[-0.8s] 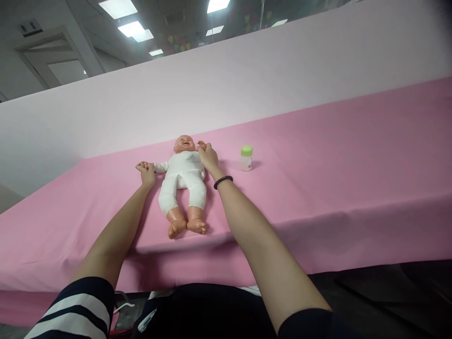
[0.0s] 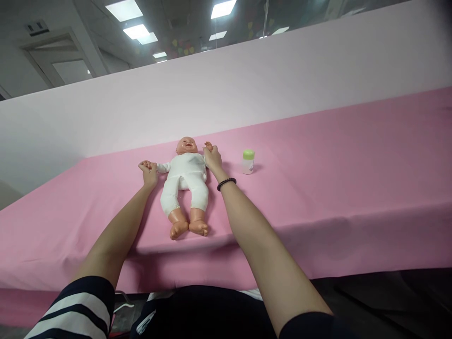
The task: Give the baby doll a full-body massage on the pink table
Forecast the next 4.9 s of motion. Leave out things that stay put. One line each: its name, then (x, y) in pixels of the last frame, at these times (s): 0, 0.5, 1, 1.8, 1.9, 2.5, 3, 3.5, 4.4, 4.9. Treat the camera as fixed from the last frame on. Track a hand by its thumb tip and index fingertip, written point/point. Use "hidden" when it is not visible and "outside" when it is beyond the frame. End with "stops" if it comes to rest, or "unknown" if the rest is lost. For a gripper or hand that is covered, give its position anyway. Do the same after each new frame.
left hand: (155, 165)/(147, 165) (158, 162)/(149, 157) (161, 162)/(154, 159) (172, 166)/(171, 157) (172, 166)/(171, 157) (164, 161)/(159, 155) (167, 162)/(162, 156) (160, 162)/(152, 158) (167, 163)/(162, 158) (157, 164)/(151, 161)
right hand: (204, 147)/(207, 150) (206, 151)/(210, 150) (208, 155)/(213, 145) (202, 155)/(205, 146) (201, 156)/(202, 148) (201, 151)/(206, 145) (195, 156)/(192, 148) (212, 148)/(213, 142) stops

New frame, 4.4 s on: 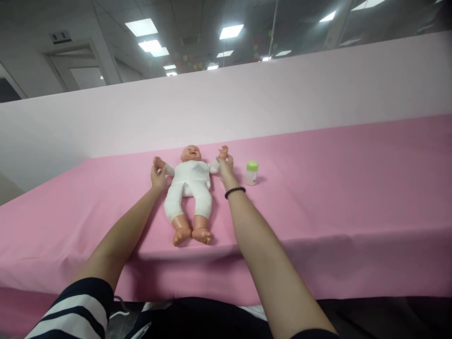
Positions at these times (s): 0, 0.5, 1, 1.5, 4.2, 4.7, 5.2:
left hand: (172, 169)/(168, 163) (162, 169)/(156, 166) (178, 174)/(177, 167) (158, 170)/(153, 169) (164, 166)/(160, 166) (180, 174)/(181, 166) (156, 169)/(151, 171)
right hand: (217, 160)/(220, 153) (216, 159)/(220, 154) (197, 172)/(195, 164) (226, 165)/(231, 165) (211, 157)/(212, 151) (196, 169)/(196, 166) (224, 164)/(229, 161)

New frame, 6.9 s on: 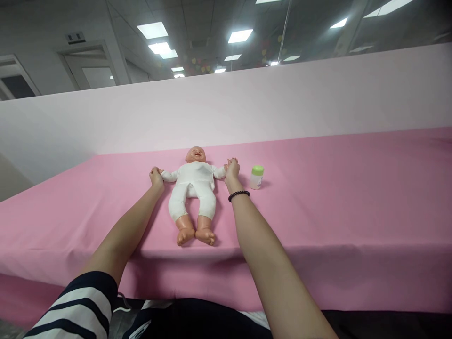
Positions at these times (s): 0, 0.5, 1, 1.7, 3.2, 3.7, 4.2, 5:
right hand: (230, 161)/(230, 159) (231, 160)/(229, 159) (231, 160)/(230, 158) (229, 160)/(229, 159) (216, 160)/(216, 160) (201, 170)/(200, 169) (224, 160)/(225, 158) (202, 169)/(203, 165)

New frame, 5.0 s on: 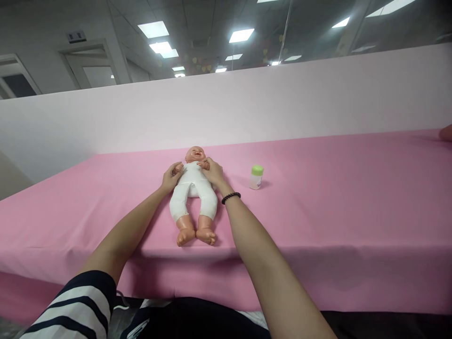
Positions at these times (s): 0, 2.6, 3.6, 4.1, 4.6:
left hand: (182, 171)/(181, 163) (186, 210)/(173, 215) (180, 215)/(170, 213) (173, 206)/(161, 213) (164, 178)/(156, 176)
right hand: (202, 169)/(202, 165) (224, 166)/(234, 161) (225, 163)/(234, 158) (224, 161)/(228, 157) (235, 161)/(236, 156)

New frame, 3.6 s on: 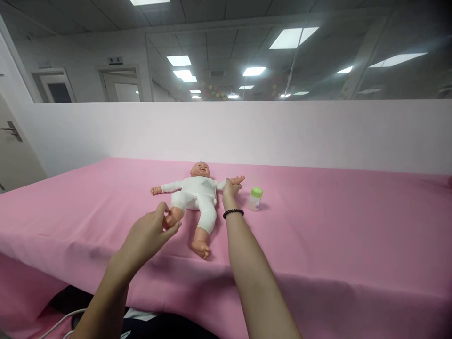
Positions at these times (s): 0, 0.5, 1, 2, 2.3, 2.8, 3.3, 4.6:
baby doll in white onesie: (197, 195) (197, 196) (198, 195) (201, 208) (200, 204) (201, 208) (196, 197) (200, 206)
left hand: (179, 223)/(169, 220) (174, 213)/(161, 219) (168, 187)/(161, 184) unknown
right hand: (228, 181)/(237, 177) (227, 179)/(231, 175) (237, 180)/(238, 176) (238, 179)/(237, 179) (240, 180)/(239, 181) (217, 177)/(217, 180) (223, 195)/(220, 201) (223, 175)/(222, 177)

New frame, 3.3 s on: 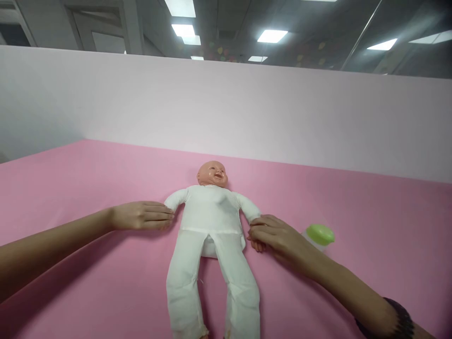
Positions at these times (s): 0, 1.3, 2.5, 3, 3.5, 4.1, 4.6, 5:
baby doll in white onesie: (210, 231) (209, 230) (207, 224) (208, 221) (211, 211) (209, 228) (210, 226) (213, 222)
left hand: (162, 223)/(167, 218) (181, 175)/(179, 174) (183, 177)/(181, 182) (172, 185)/(155, 173) (191, 246)/(172, 259) outside outside (190, 215)/(194, 204)
right hand: (259, 234)/(253, 243) (245, 183)/(243, 186) (238, 183)/(238, 183) (252, 187)/(246, 187) (259, 197)/(262, 197) (262, 196)/(269, 194) (261, 196)/(267, 193) (231, 197)/(234, 178)

